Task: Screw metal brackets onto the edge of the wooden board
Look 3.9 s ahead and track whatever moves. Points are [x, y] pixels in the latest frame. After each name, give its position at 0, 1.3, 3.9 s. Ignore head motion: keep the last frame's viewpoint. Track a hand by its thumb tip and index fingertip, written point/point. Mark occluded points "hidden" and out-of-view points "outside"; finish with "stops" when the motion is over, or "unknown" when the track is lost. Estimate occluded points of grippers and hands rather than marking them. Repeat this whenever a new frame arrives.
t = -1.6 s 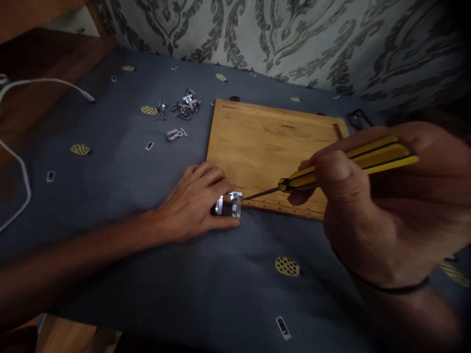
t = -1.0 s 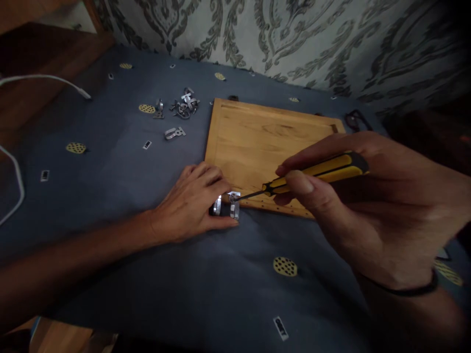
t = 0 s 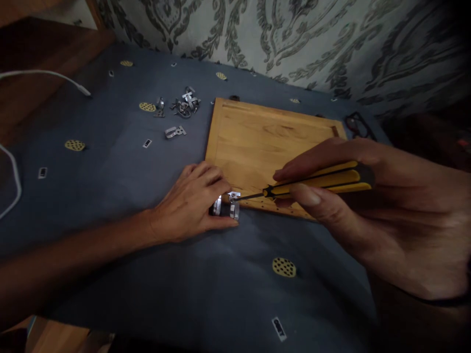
yellow and black screwdriver: [303, 184] hidden [313, 176]

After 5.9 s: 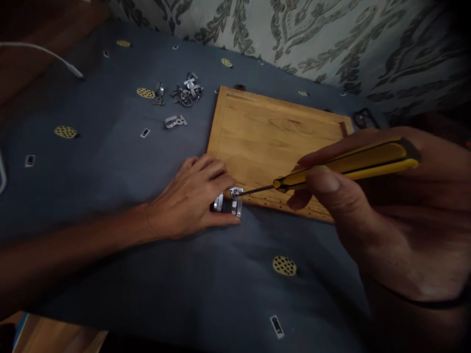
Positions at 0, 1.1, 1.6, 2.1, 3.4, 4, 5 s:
yellow and black screwdriver: [324, 172] [321, 170] [314, 176] [315, 178] hidden [315, 176] [320, 176]
right hand: [294, 169]/[297, 175] [290, 165]/[303, 168] [277, 177]/[295, 177] [269, 175]/[304, 182] unknown

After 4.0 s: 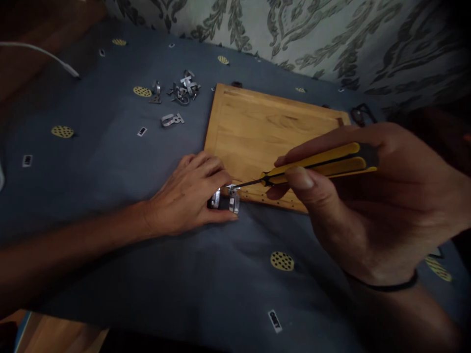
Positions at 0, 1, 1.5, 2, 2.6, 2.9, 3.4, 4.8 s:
yellow and black screwdriver: [305, 170] [309, 170] [311, 170] [308, 170] [303, 170] [305, 168] [360, 163] [330, 149]
left hand: [237, 216]/[230, 188] [236, 214]/[228, 187] [238, 216]/[230, 188] [238, 217]/[229, 188] [237, 216]/[229, 188] [237, 215]/[229, 188] [238, 217]/[228, 187] [194, 139]/[198, 140]

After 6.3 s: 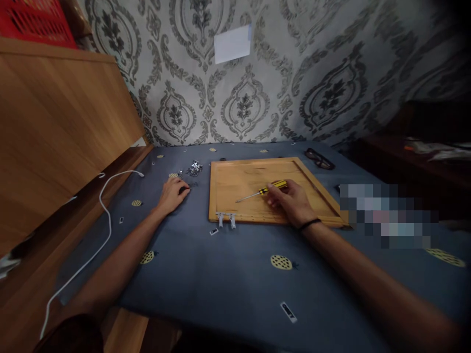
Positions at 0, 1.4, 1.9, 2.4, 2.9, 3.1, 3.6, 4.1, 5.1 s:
silver metal hook bracket: hidden [247, 200] [249, 193] [252, 196] [246, 213] [246, 213] [246, 217] stops
left hand: [191, 189]/[189, 182] [247, 213]/[242, 213] [241, 231]/[254, 233] [235, 242]/[247, 244] [247, 239]/[240, 214] [248, 236]/[241, 215] stops
right hand: [265, 184]/[266, 182] [241, 210]/[234, 197] [251, 197]/[245, 197] [251, 197]/[255, 204] [241, 213]/[250, 222] [239, 214]/[249, 223] [240, 211]/[250, 227] [255, 217]/[246, 214] [254, 226]/[243, 222]

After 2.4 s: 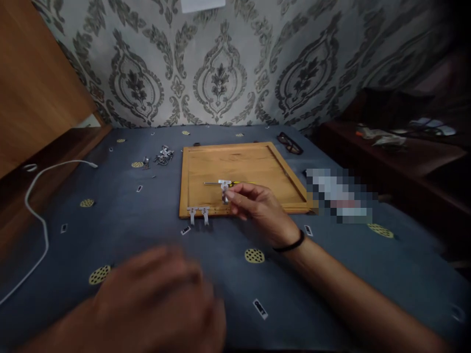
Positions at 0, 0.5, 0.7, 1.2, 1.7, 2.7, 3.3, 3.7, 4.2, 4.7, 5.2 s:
silver metal hook bracket: [224, 190] [219, 209] [218, 208] [219, 212] stops
left hand: [200, 262]/[216, 261] [220, 235]/[213, 208] [221, 232]/[214, 209] [221, 228]/[217, 212] [221, 227]/[214, 213] [222, 228]/[214, 212] [222, 226]/[214, 212] stops
right hand: [223, 193]/[228, 198] [212, 211]/[223, 218] [211, 212]/[222, 219] [212, 208]/[223, 223] [229, 211]/[219, 208] [228, 220]/[216, 216] [227, 222]/[217, 214] [233, 210]/[225, 208] [231, 215]/[223, 212] stops

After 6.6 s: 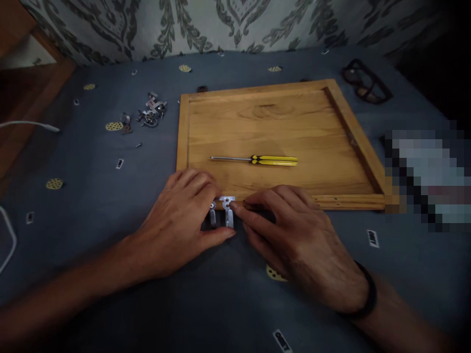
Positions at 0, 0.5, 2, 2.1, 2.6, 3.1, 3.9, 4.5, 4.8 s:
left hand: [230, 225]/[222, 202] [230, 225]/[223, 204] [226, 239]/[215, 202] [224, 235]/[215, 202] [218, 225]/[218, 204] [217, 225]/[218, 205] [192, 187]/[199, 177] [232, 232]/[221, 206] [232, 230]/[223, 205]

